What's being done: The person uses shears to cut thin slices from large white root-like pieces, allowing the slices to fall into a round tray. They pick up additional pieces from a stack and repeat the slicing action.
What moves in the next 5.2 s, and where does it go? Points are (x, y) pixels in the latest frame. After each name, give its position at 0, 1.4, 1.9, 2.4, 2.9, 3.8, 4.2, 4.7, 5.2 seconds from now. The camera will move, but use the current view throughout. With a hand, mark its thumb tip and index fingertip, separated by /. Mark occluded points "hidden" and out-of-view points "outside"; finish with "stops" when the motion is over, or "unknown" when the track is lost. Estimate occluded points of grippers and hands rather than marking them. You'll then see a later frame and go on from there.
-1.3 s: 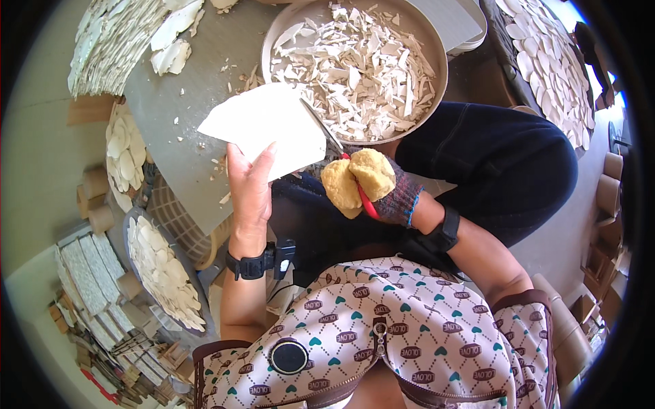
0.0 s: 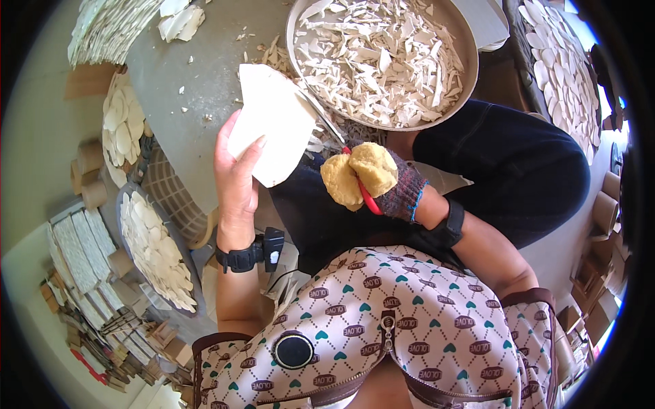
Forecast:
red-handled shears with yellow padding: (346, 150) (337, 143) (352, 146) (348, 151) (357, 162) (335, 165) (332, 165) (310, 158) (304, 158)
large white root slice: (272, 123) (283, 158) (277, 178) hidden hidden hidden hidden hidden hidden
white root slice with brown spot: hidden (250, 133) (250, 133) (250, 133) (256, 144) (266, 114) (260, 114) (238, 115) (244, 118)
left hand: (263, 139)/(241, 114) (275, 171)/(264, 136) (266, 186)/(270, 143) (124, 157)/(126, 143) (260, 139)/(248, 127) (261, 131)/(247, 111) (255, 129)/(244, 109) (226, 124)/(235, 120) (233, 127)/(240, 119)
right hand: (345, 188)/(337, 173) (333, 170)/(329, 168) (365, 157)/(351, 165) (357, 175)/(355, 171) (365, 184)/(357, 177) (355, 187)/(332, 180) (343, 196)/(328, 182) (334, 162)/(313, 163) (313, 169)/(298, 178)

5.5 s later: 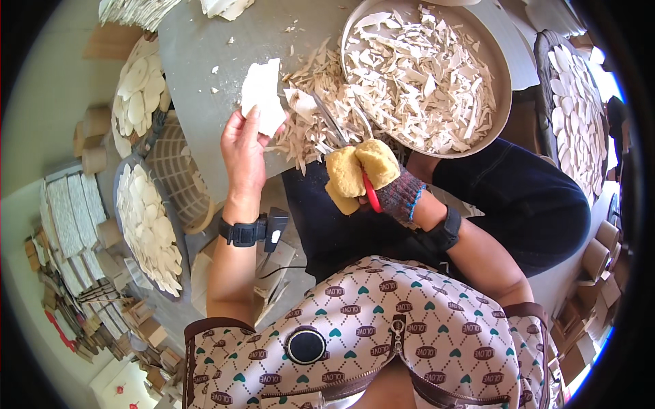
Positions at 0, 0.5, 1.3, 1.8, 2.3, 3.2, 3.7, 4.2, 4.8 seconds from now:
red-handled shears with yellow padding: (352, 149) (371, 150) (365, 161) (371, 164) (368, 161) (362, 159) (366, 160) (360, 170) (372, 159)
white root slice with brown spot: (262, 96) (328, 132) (314, 123) (333, 124) (334, 134) (327, 137) (311, 127) (278, 140) (301, 130)
left hand: (251, 109)/(256, 102) (310, 143)/(296, 117) (293, 124)/(276, 101) (308, 117)/(297, 96) (317, 128)/(306, 105) (315, 133)/(311, 107) (290, 130)/(269, 112) (259, 133)/(248, 115) (279, 156)/(288, 144)
right hand: (343, 177)/(335, 168) (357, 181)/(349, 165) (358, 196)/(351, 181) (368, 207)/(359, 185) (363, 200)/(354, 183) (353, 184)/(345, 179) (359, 199)/(353, 182) (362, 187)/(349, 187) (378, 176)/(365, 175)

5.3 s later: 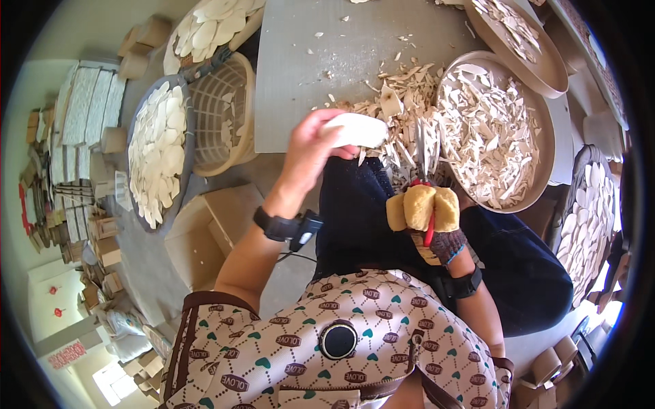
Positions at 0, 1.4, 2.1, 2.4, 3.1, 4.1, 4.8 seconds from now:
red-handled shears with yellow padding: (424, 184) (406, 167) (399, 178) (405, 173) (385, 209) (403, 174) (401, 206)
small root offcut: (390, 101) (394, 115) (373, 101) (386, 119) hidden hidden hidden
tiny white root chip: hidden hidden hidden hidden hidden (386, 115) (302, 77)
left hand: (343, 127)/(344, 115) (385, 119)/(381, 114) (363, 103)/(359, 94) (380, 117)/(379, 109) (329, 82)/(334, 76) (384, 114)/(383, 107) (301, 73)/(304, 73)
right hand: (439, 192)/(417, 186) (392, 197)/(389, 179) (387, 208)/(382, 193) (392, 198)/(389, 182) (385, 242)/(387, 206) (388, 209)/(389, 185) (401, 235)/(401, 202)

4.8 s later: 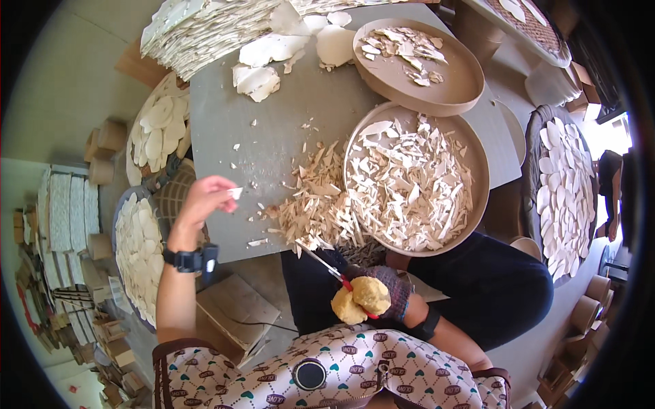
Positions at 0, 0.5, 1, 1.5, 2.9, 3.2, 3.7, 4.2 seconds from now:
red-handled shears with yellow padding: (345, 282) (350, 276) (338, 272) (328, 272) (322, 274) (329, 274) (335, 270) (324, 267)
narrow jagged root scrap: (293, 61) (293, 61) (293, 61) (304, 71) (293, 168) (367, 85) hidden hidden
left hand: (233, 191)/(236, 188) (248, 107)/(249, 100) (282, 77)/(288, 73) (293, 79)/(303, 63) (289, 170)/(291, 164) (319, 127)/(330, 112) (268, 96)/(257, 82) (247, 124)/(246, 115)
right hand: (351, 306)/(344, 279) (350, 296)/(346, 276) (340, 292)/(341, 272) (330, 283)/(327, 267) (322, 294)/(319, 275) (329, 292)/(324, 277) (334, 280)/(329, 265) (330, 289)/(328, 267)

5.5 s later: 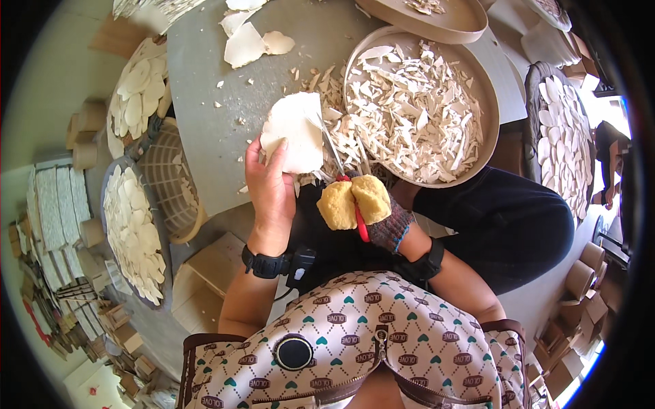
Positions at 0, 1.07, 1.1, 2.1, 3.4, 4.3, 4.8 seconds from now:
red-handled shears with yellow padding: (347, 179) (342, 188) (341, 188) (365, 178) (353, 186) (357, 186) (362, 184)
broad white root slice: (294, 131) (270, 125) (272, 127) (321, 164) (304, 146) (319, 161) (322, 159)
left hand: (284, 144)/(272, 130) (266, 136)/(271, 127) (266, 136)/(273, 130) (310, 173)/(300, 146) (297, 152)/(279, 123) (315, 159)/(300, 130) (318, 165)/(305, 125)
right hand: (355, 189)/(337, 183) (365, 199)/(342, 193) (364, 198)/(343, 192) (358, 207)/(349, 194) (346, 209)/(337, 200) (349, 216)/(342, 205) (355, 213)/(347, 202)

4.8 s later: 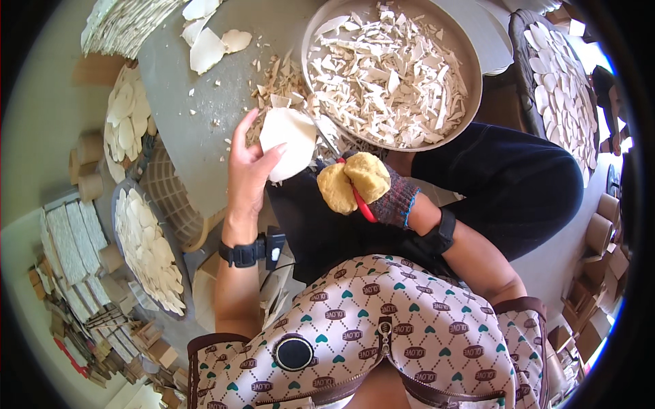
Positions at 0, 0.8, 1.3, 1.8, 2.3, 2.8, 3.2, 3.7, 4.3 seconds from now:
red-handled shears with yellow padding: (342, 161) (338, 166) (316, 174) (367, 185) (350, 184) (351, 168) (342, 150) (337, 165) (332, 157)
broad white root slice: (288, 142) (281, 142) (257, 139) hidden hidden hidden hidden hidden hidden
small rounded root slice: (236, 41) (236, 41) (236, 41) (236, 41) (241, 37) (235, 77) (291, 120) (279, 120) (291, 132)
left hand: (289, 148)/(271, 112) (273, 145)/(268, 119) (250, 132)/(240, 106) (459, 116)/(475, 86) (246, 38)/(232, 31) (208, 78)/(222, 73) (289, 122)/(274, 107) (279, 127)/(257, 107) (290, 133)/(278, 109)
right hand: (340, 192)/(330, 182) (335, 200)/(328, 187) (328, 193)/(327, 188) (361, 186)/(355, 186) (357, 209)/(348, 197) (357, 187)/(348, 181) (348, 166)/(331, 169) (337, 200)/(329, 182) (332, 199)/(323, 177)

